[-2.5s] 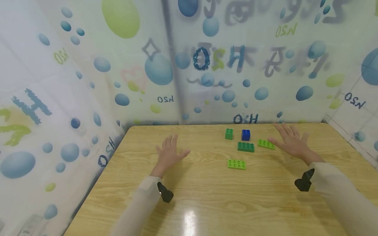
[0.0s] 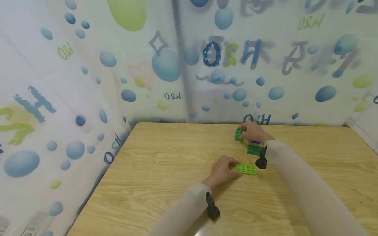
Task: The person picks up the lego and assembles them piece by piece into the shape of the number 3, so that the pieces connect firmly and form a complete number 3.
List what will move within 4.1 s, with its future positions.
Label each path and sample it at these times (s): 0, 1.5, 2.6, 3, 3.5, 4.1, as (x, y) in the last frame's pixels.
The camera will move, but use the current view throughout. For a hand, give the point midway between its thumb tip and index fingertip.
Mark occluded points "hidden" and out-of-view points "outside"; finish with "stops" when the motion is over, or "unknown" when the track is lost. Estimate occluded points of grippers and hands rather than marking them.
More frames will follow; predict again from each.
green 2x2 lego brick: (239, 135) (251, 154) (252, 165) stops
right hand: (235, 132) (248, 151) (249, 163) (249, 163) (248, 163) (257, 154)

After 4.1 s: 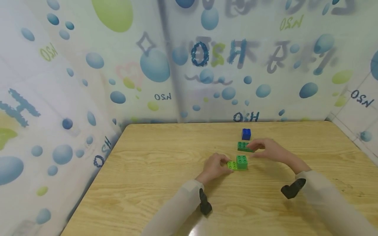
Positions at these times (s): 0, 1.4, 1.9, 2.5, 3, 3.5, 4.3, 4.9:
dark green 2x4 lego piece: (245, 146) (246, 146) (245, 146) (245, 145) (241, 147) (239, 153) (238, 156) (237, 157)
right hand: (246, 151) (247, 146) (247, 147) (246, 145) (243, 147) (241, 153) (240, 156) (240, 157)

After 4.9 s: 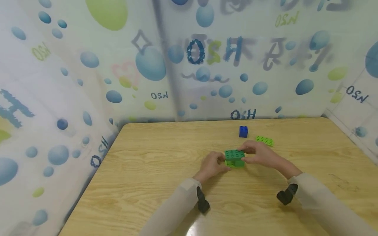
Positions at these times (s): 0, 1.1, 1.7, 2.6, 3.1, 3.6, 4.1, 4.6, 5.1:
blue 2x2 lego brick: (243, 132) (243, 132) (243, 132) (242, 132) (242, 132) (243, 130) (244, 131) (243, 140) (243, 148)
right hand: (237, 155) (239, 151) (244, 126) (241, 129) (241, 130) (242, 128) (243, 127) (242, 136) (241, 144)

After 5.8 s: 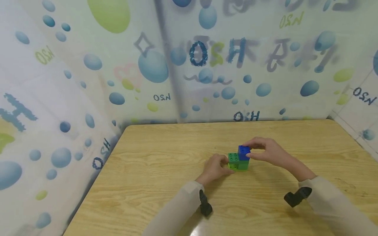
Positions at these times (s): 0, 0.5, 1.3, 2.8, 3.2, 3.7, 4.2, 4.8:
lime green flat 2x4 lego plate: (269, 144) (269, 144) hidden (267, 142) (267, 143) (267, 143) (270, 141) (258, 135)
right hand: (242, 150) (241, 151) (251, 144) (270, 144) (268, 144) (269, 144) (271, 142) (261, 136)

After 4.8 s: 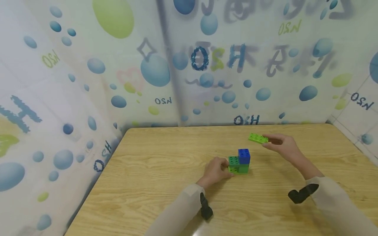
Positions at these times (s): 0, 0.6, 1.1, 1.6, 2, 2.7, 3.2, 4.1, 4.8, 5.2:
lime green flat 2x4 lego plate: (258, 138) (246, 142) (241, 149) stops
right hand: (261, 139) (248, 143) (242, 149) stops

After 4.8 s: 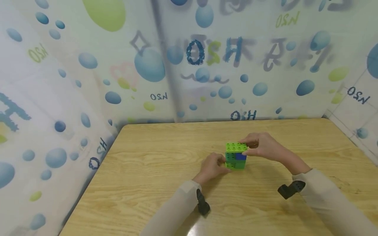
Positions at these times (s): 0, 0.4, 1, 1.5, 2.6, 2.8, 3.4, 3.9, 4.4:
blue 2x2 lego brick: (240, 156) (240, 156) (240, 156) (240, 156) (240, 156) (242, 156) (241, 154) (239, 148) (237, 148)
left hand: (225, 167) (225, 167) (225, 167) (225, 167) (224, 159) (226, 160) (226, 158) (225, 155) (224, 154)
right hand: (237, 148) (238, 148) (237, 148) (237, 148) (244, 157) (243, 158) (242, 156) (241, 154) (240, 153)

